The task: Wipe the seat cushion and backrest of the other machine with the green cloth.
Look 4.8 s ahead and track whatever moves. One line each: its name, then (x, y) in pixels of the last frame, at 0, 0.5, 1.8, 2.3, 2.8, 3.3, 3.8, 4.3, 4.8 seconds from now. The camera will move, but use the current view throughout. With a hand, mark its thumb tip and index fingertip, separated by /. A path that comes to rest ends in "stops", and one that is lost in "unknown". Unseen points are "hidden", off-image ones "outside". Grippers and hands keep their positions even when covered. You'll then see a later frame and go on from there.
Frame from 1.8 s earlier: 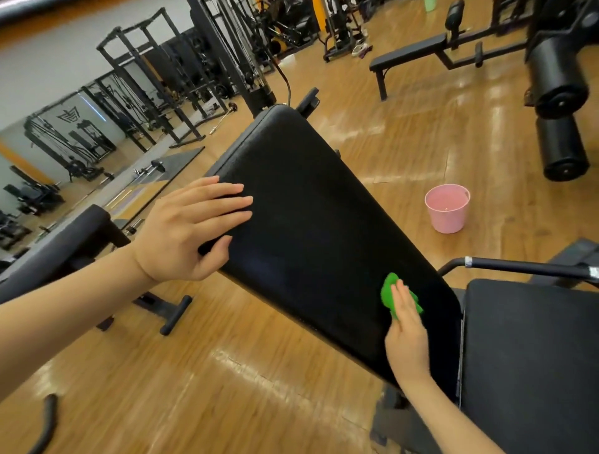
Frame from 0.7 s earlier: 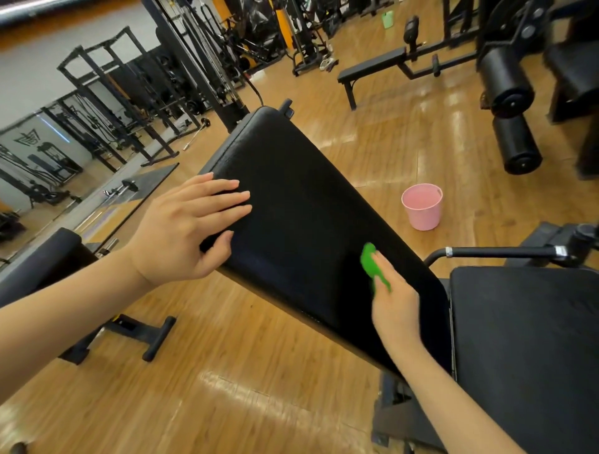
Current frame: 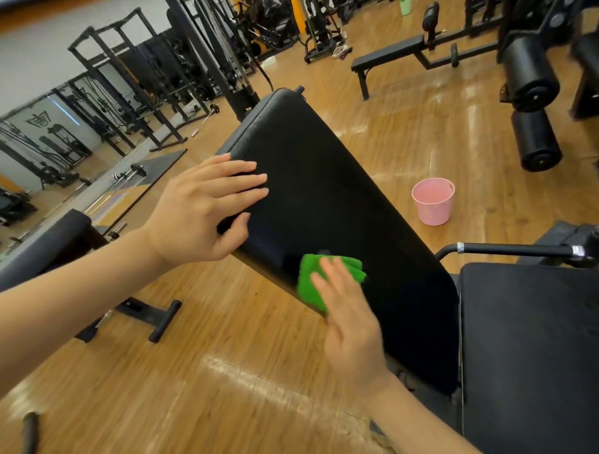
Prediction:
green cloth: (326, 278) (382, 302) (423, 280) (381, 228) (414, 246) (455, 332) (407, 247) (428, 261) (450, 316)
left hand: (250, 207)/(263, 190) (261, 215)/(261, 192) (328, 233)/(297, 183) (373, 277)/(351, 229) (399, 290)/(379, 245) (394, 298)/(375, 253) (394, 302)/(374, 256) (400, 297)/(374, 254) (399, 302)/(373, 259)
right hand: (330, 297)/(319, 265) (383, 323)/(382, 288) (426, 297)/(426, 270) (382, 246)/(376, 218) (418, 260)/(417, 237) (456, 349)/(457, 325) (399, 264)/(405, 236) (433, 269)/(435, 250) (446, 331)/(452, 307)

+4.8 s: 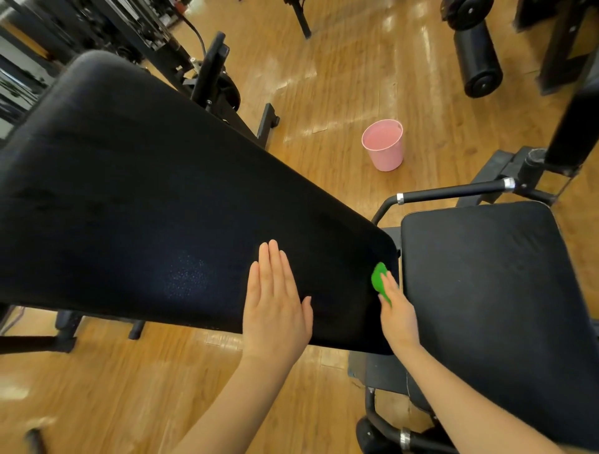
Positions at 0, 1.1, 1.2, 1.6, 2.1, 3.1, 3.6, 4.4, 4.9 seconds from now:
green cloth: (381, 280) (329, 313) (322, 319) (207, 279) (158, 286) (15, 315) outside outside (112, 202)
left hand: (308, 291)/(274, 249) (298, 354)/(284, 306) (290, 364)/(281, 314) (146, 345)/(6, 278) (86, 310)/outside (22, 314)/outside (43, 254)/outside (68, 243)/(60, 178) (102, 212)/(105, 187)
right hand: (378, 296)/(383, 270) (327, 332)/(334, 302) (320, 337)/(327, 306) (207, 300)/(207, 252) (167, 308)/(158, 262) (38, 338)/outside outside outside (107, 207)/(122, 200)

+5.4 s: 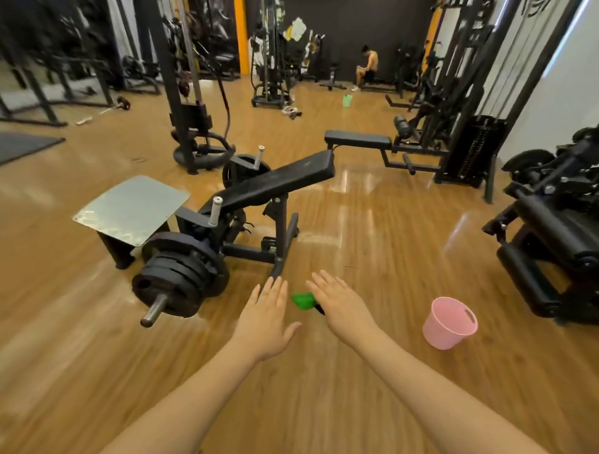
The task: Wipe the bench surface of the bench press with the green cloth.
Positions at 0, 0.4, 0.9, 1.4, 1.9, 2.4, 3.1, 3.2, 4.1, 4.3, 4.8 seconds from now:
green cloth: (305, 301) (290, 232) (283, 183) (323, 142) (324, 154) (330, 151) (335, 149) (332, 147) (328, 166) stops
left hand: (303, 315)/(286, 274) (288, 238)/(275, 213) (277, 183)/(272, 167) (306, 155)/(303, 143) (318, 165)/(320, 149) stops
right hand: (323, 302)/(306, 278) (305, 227)/(288, 211) (294, 181)/(286, 170) (332, 144)/(327, 137) (321, 158)/(324, 150) (334, 154)/(331, 151) (339, 152)/(336, 147) (336, 151)/(334, 146) (330, 172)/(329, 162) (329, 162)/(329, 156) (320, 167)/(325, 157)

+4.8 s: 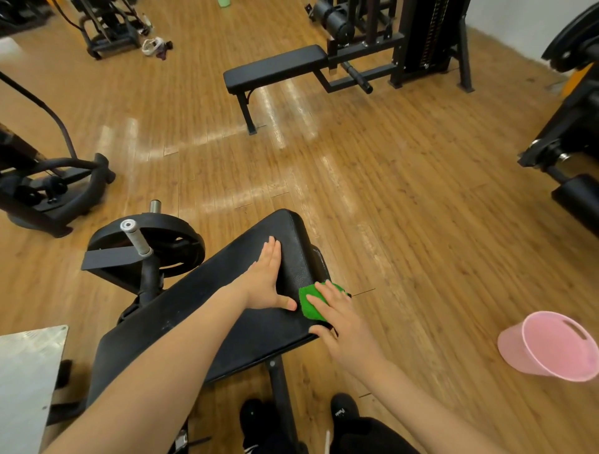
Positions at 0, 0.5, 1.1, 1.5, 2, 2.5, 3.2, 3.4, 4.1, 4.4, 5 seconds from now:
green cloth: (318, 301) (312, 289) (290, 235) (319, 306) (270, 217) (298, 252) (298, 276) (267, 226) (298, 286) (310, 316) (258, 213)
left hand: (299, 306)/(277, 239) (290, 311)/(274, 238) (287, 314)/(266, 246) (288, 315)/(265, 246) (280, 313)/(265, 247) (279, 314)/(264, 249) (276, 324)/(254, 256) (276, 325)/(247, 263) (275, 323)/(245, 262) (273, 325)/(240, 265) (248, 357)/(214, 309)
right hand: (311, 320)/(309, 287) (328, 305)/(307, 283) (296, 246)/(279, 226) (328, 349)/(301, 315) (283, 227)/(268, 214) (307, 274)/(287, 255) (324, 312)/(295, 282) (278, 233)/(259, 217) (304, 336)/(282, 305) (324, 367)/(292, 333) (266, 215)/(255, 212)

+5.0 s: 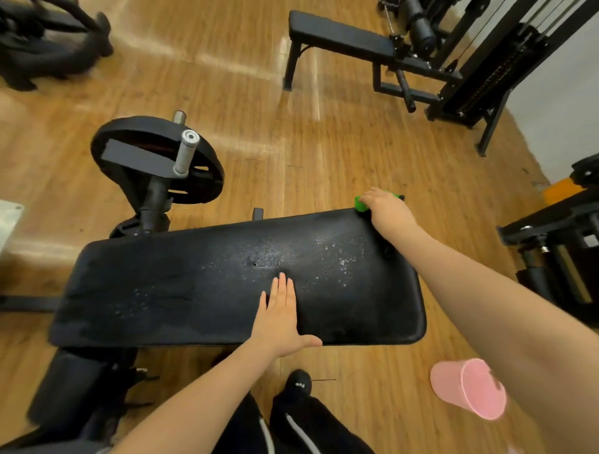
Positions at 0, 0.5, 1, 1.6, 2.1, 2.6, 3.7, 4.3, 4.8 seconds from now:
green cloth: (370, 201) (378, 264) (393, 316) (385, 300) (357, 209) (371, 301) (345, 211) (355, 290) (363, 327)
right hand: (382, 208)/(363, 198) (380, 292)/(360, 278) (401, 346)/(373, 327) (398, 329)/(369, 306) (360, 218)/(340, 203) (370, 356)/(344, 320) (350, 220)/(331, 211) (345, 307)/(326, 278) (363, 387)/(339, 347)

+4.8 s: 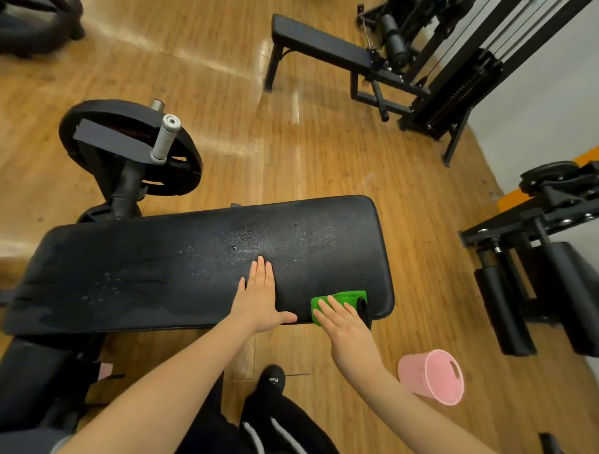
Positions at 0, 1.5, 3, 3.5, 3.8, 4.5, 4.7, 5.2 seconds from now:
green cloth: (338, 305) (314, 231) (301, 262) (300, 206) (299, 261) (281, 301) (289, 303) (286, 203)
left hand: (297, 312)/(266, 259) (286, 316)/(246, 271) (250, 314)/(224, 274) (247, 314)/(222, 273) (248, 315)/(222, 274) (240, 315)/(222, 273) stops
right hand: (336, 361)/(315, 324) (307, 245)/(291, 229) (307, 275)/(286, 253) (296, 218)/(281, 202) (294, 279)/(273, 255) (285, 346)/(259, 321) (305, 346)/(272, 324) (292, 211)/(278, 204)

